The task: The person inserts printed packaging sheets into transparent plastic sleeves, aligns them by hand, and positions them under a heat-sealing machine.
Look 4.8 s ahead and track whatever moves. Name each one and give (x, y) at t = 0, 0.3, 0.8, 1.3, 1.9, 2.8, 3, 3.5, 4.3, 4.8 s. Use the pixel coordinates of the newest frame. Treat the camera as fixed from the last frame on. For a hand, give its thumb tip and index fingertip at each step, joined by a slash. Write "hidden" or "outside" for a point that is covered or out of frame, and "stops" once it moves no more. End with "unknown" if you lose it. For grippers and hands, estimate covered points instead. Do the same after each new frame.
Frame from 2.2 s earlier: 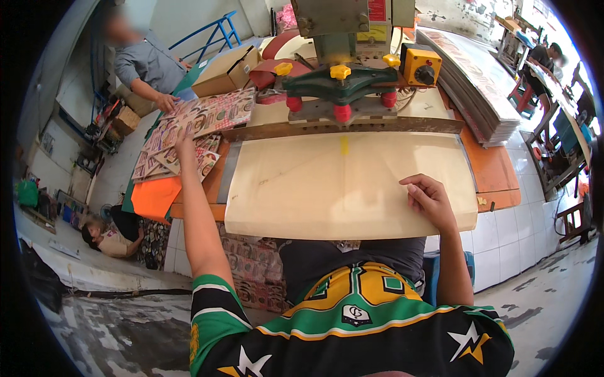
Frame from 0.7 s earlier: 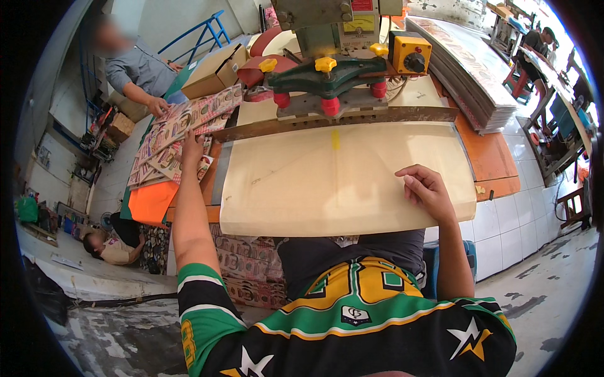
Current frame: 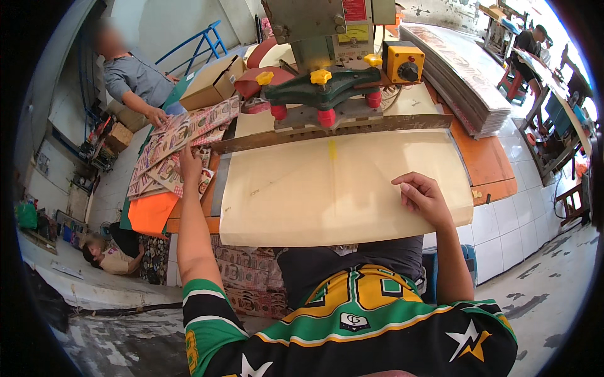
left hand: (197, 152)/(189, 140) (198, 154)/(192, 142) (197, 154)/(194, 143) (196, 173)/(193, 162) (264, 200)/(261, 186) stops
right hand: (404, 185)/(395, 185) (404, 184)/(395, 184) (404, 187)/(394, 187) (488, 122)/(494, 109) (483, 107)/(492, 93) (489, 109)/(490, 94) (488, 108)/(486, 91) (491, 103)/(485, 89) (484, 104)/(490, 98) (484, 105)/(491, 102)

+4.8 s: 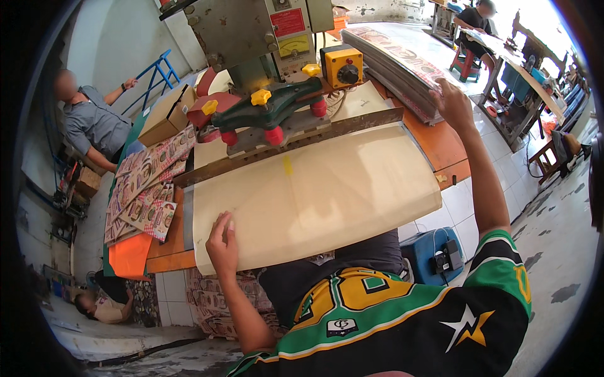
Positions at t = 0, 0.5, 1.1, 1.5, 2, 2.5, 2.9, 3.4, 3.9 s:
long printed packaging sheet in clear sleeve: (399, 54) (399, 54) (399, 50) (401, 48) (407, 59) (411, 60) (429, 68) (474, 62) (350, 194)
left hand: (229, 226)/(227, 215) (230, 227)/(228, 215) (230, 226)/(228, 215) (230, 226)/(227, 216) (229, 226)/(226, 215) (229, 226)/(227, 215) (230, 226)/(227, 215) (230, 224)/(228, 215) (194, 231)/(214, 210)
right hand: (434, 90)/(441, 86) (436, 89)/(441, 87) (439, 80)/(445, 80) (442, 78)/(446, 79) (461, 98)/(469, 97) (465, 97)/(457, 102) (495, 112)/(491, 105) (520, 161)/(516, 151) (480, 139)/(469, 127)

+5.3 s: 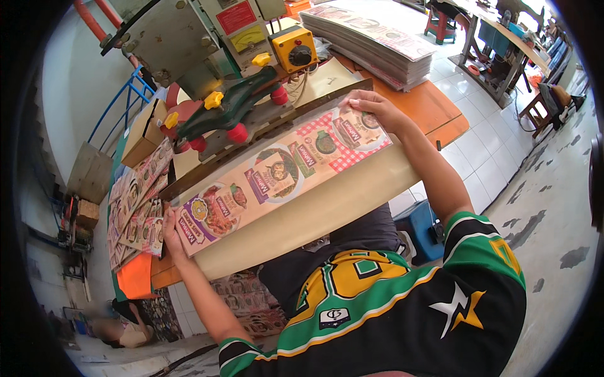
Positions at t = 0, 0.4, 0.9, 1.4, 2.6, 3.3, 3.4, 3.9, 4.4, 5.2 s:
long printed packaging sheet in clear sleeve: (278, 176) (276, 169) (269, 164) (270, 163) (279, 180) (280, 179) (278, 175) (284, 181) (286, 174) (275, 161)
left hand: (169, 211)/(176, 210) (169, 210)/(176, 206) (162, 221)/(167, 214) (165, 221)/(172, 212) (163, 218)/(176, 209) (168, 216)/(181, 211) (168, 217)/(178, 209) (195, 235)/(196, 229) (199, 220)/(191, 210) (189, 206)/(188, 201)
right hand: (353, 103)/(344, 105) (357, 95)/(347, 100) (364, 92)/(352, 95) (362, 95)/(352, 99) (363, 104)/(347, 106) (362, 105)/(353, 110) (362, 101)/(358, 108) (384, 130)/(382, 131) (373, 130)/(371, 118) (358, 118)/(356, 113)

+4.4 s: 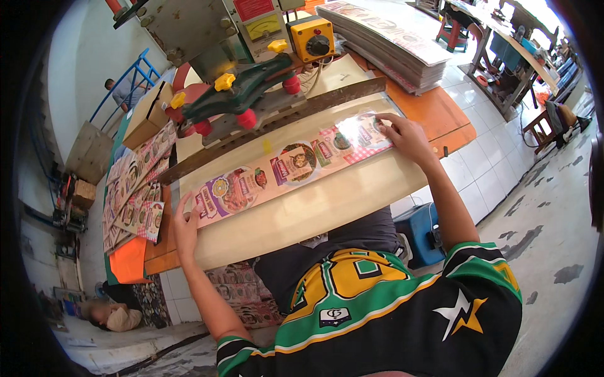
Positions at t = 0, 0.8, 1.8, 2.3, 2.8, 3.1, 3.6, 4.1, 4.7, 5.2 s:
long printed packaging sheet in clear sleeve: (291, 166) (281, 151) stops
left hand: (197, 206)/(190, 195) (188, 191)/(188, 186) (192, 191)/(191, 184) stops
right hand: (382, 129)/(380, 117) (368, 116)/(365, 111) stops

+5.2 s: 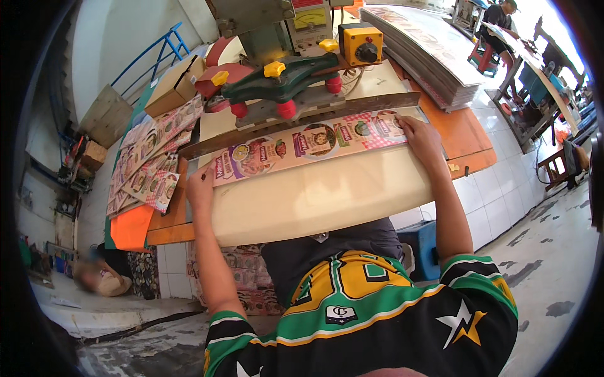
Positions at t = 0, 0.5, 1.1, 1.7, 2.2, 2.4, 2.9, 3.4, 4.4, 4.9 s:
left hand: (212, 165)/(211, 161) (212, 165)/(211, 161) (219, 185)/(212, 174) stops

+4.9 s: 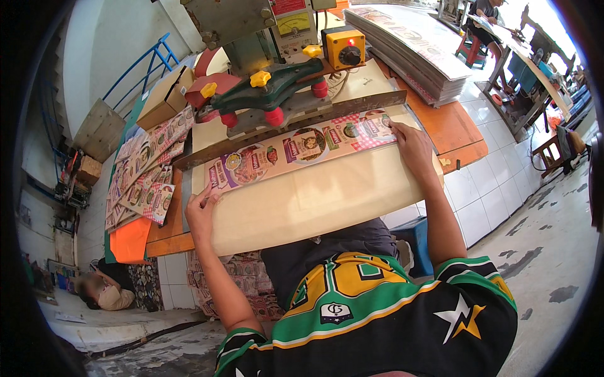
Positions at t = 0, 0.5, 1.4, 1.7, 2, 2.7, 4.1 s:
left hand: (217, 196)/(208, 184) (216, 196)/(208, 183) (217, 196)/(208, 183) (217, 196)/(208, 183) (217, 196)/(207, 183) (209, 170)/(208, 161) (208, 172)/(208, 162)
right hand: (396, 129)/(393, 124) (396, 130)/(393, 124) (395, 130)/(393, 124) (396, 130)/(393, 124) (396, 129)/(393, 124) (384, 118)/(383, 112) (384, 117)/(383, 114)

